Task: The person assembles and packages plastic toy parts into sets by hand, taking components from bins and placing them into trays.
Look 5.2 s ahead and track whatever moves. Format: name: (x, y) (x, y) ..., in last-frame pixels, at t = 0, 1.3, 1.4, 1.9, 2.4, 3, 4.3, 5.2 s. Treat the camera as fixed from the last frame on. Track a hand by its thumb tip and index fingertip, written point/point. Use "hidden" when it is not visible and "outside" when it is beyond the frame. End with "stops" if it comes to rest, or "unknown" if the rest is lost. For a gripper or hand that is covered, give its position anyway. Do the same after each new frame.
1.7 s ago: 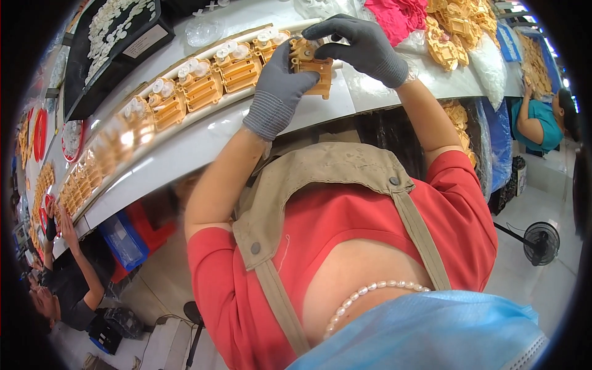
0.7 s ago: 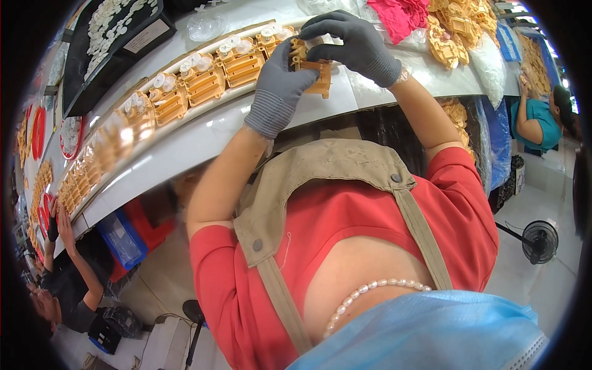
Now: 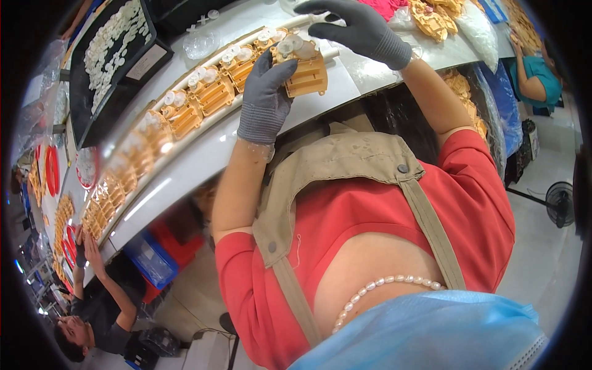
orange housing with white gears: (302, 67) (354, 72) (357, 67) (356, 59) (373, 61) (351, 65) (369, 67) (346, 53)
orange plastic cover: hidden hidden hidden hidden (445, 104) (391, 75) (372, 61) (348, 45)
left hand: (291, 63)/(291, 44) (332, 47)/(352, 47) (331, 45)/(349, 44) (347, 53)/(341, 37) (357, 38)/(369, 39) (324, 34)/(351, 38) (379, 85)/(366, 52) (344, 63)/(329, 23)
right hand: (314, 34)/(301, 14) (494, 72)/(486, 48) (470, 55)/(465, 47) (447, 85)/(459, 87) (441, 108)/(450, 110) (403, 88)/(396, 68) (391, 24)/(375, 38) (367, 63)/(377, 30)

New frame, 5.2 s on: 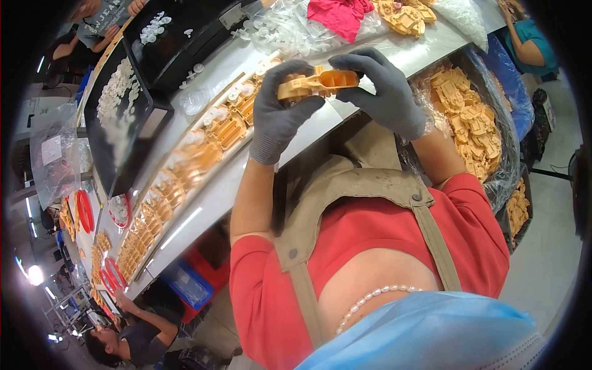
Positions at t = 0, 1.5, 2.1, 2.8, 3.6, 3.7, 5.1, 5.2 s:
orange housing with white gears: (268, 70) (292, 68) (296, 72) (297, 94) (344, 92) (343, 93) outside outside
orange plastic cover: hidden hidden hidden (313, 89) (344, 85) (344, 86) outside outside
left hand: (318, 97)/(296, 62) (298, 80)/(277, 67) (293, 84)/(288, 66) (268, 81)/(301, 67) (356, 104)/(338, 76) (355, 103)/(337, 76) (285, 100)/(250, 78) (267, 110)/(241, 96)
right hand: (340, 91)/(339, 58) (467, 57)/(461, 56) (447, 103)/(455, 101) (336, 93)/(339, 95) (356, 48)/(344, 65) (357, 45)/(343, 65) outside outside

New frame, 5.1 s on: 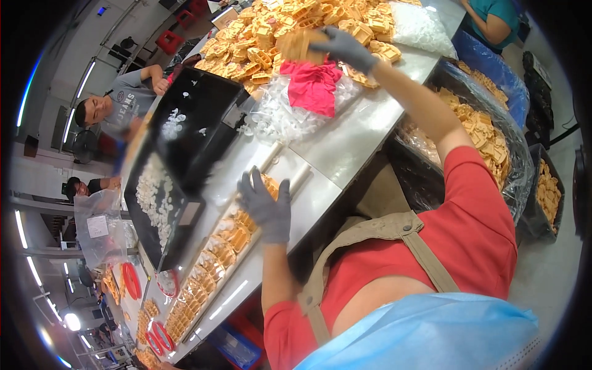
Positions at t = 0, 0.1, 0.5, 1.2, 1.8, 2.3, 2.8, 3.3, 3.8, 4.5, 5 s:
orange housing with white gears: (302, 48) (295, 19) hidden hidden hidden hidden hidden hidden hidden hidden hidden
orange housing with white gears: (267, 188) (267, 188) (276, 175) (288, 160) (297, 164) (309, 162) (304, 180) (309, 179) (316, 176) (280, 177) (307, 161)
orange plastic cover: (302, 43) (295, 14) hidden hidden hidden hidden hidden hidden hidden hidden hidden
orange plastic cover: hidden hidden hidden hidden (451, 137) (438, 110) (329, 161) (316, 168) (318, 168) (285, 167) (306, 156)
left hand: (288, 182)/(257, 169) (279, 191)/(255, 183) (292, 182)/(277, 170) (275, 173)/(280, 160) (286, 168)/(292, 158) (297, 164)/(300, 145) (270, 175)/(297, 153) (299, 169)/(301, 153) (328, 176)/(312, 159) (273, 184)/(256, 158) (300, 162)/(292, 149)
right hand: (309, 49)/(310, 40) (301, 14)/(307, 13) (353, 18)/(352, 15) (437, 112)/(451, 106) (456, 138)/(457, 126) (449, 121)/(451, 130) (346, 164)/(343, 164) (337, 171)/(340, 171) (317, 146)/(316, 144) (310, 168)/(302, 142) (323, 164)/(310, 139)

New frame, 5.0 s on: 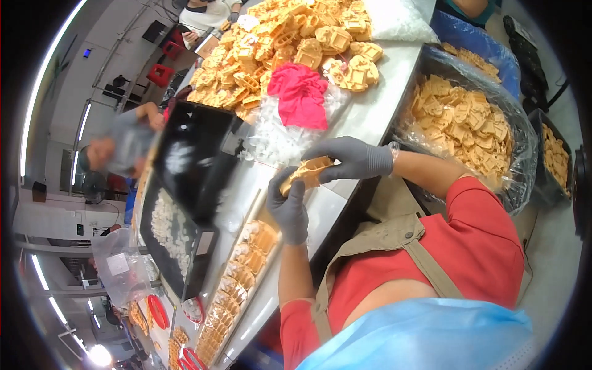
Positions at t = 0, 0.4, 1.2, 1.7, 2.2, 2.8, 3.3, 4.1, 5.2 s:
orange housing with white gears: (260, 235) (260, 235) (267, 205) (279, 192) (305, 190) (302, 204) (313, 194) (285, 201) hidden
orange housing with white gears: (250, 256) (250, 256) (250, 256) (250, 256) (250, 256) (250, 256) (250, 256) (250, 256) (255, 242)
orange plastic cover: hidden hidden hidden (469, 135) (363, 144) (310, 192) (316, 184) (290, 189) hidden
left hand: (301, 178)/(292, 165) (268, 223)/(249, 216) (275, 209)/(242, 202) (277, 203)/(277, 188) (281, 188)/(292, 170) (287, 196)/(293, 178) (330, 190)/(312, 175) (286, 199)/(261, 178) (268, 242)/(257, 239)
right hand: (325, 176)/(309, 153) (278, 16)/(289, 9) (465, 101)/(467, 92) (464, 127)/(472, 121) (377, 152)/(374, 153) (328, 192)/(334, 189) (304, 164)/(310, 165) (308, 190)/(297, 167) (259, 38)/(269, 32)

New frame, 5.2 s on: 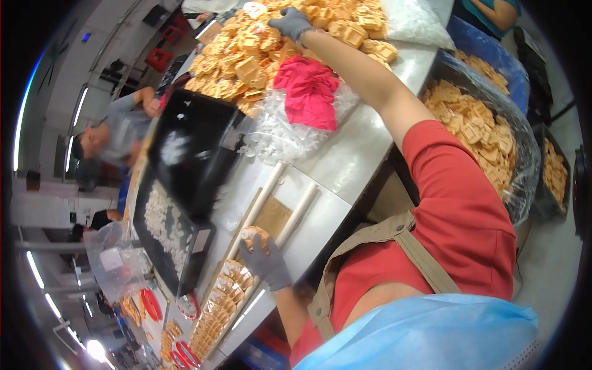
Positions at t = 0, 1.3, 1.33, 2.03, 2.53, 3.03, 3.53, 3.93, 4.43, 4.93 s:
orange housing with white gears: (255, 239) (327, 184) (327, 185) (332, 196) (320, 196) (314, 200) (317, 204) (324, 211) (327, 210) (326, 204)
orange plastic cover: hidden (450, 108) (440, 107) (343, 180) (355, 144) (331, 174) stops
left hand: (268, 238)/(257, 234) (314, 188)/(315, 166) (316, 187)/(316, 164) (299, 189)/(322, 166) (289, 190)/(303, 172) (282, 196)/(301, 175) (286, 196)/(305, 177) (294, 196)/(313, 181) (297, 197)/(316, 181) (304, 192)/(314, 177)
right hand: (269, 24)/(280, 18) (456, 105)/(457, 104) (448, 108)/(448, 102) (356, 161)/(347, 151) (365, 127)/(360, 121) (332, 188)/(327, 184) (322, 182)/(321, 177) (319, 181)/(313, 175) (326, 183)/(317, 180) (351, 130)/(349, 118)

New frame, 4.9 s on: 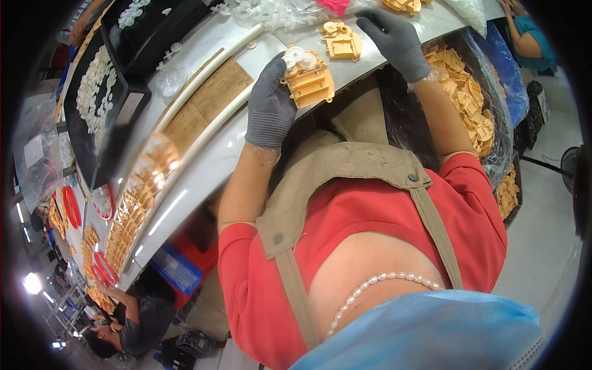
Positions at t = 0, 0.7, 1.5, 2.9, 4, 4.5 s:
orange housing with white gears: (307, 77) (297, 75) (294, 79) (301, 61) hidden hidden
orange housing with white gears: (159, 154) (159, 154) (159, 154) (159, 154) (159, 154) (154, 128)
orange plastic cover: (340, 41) (341, 39) (302, 70) (315, 44) hidden hidden
left hand: (279, 61)/(295, 51) (255, 61)/(280, 52) (286, 63)/(284, 52) (300, 68)/(285, 36) (174, 119)/(146, 116) (151, 119)/(143, 112)
right hand: (357, 23)/(358, 13) (353, 46)/(350, 46) (319, 75)/(325, 77) (321, 67)/(318, 33) outside (466, 88)/(477, 87)

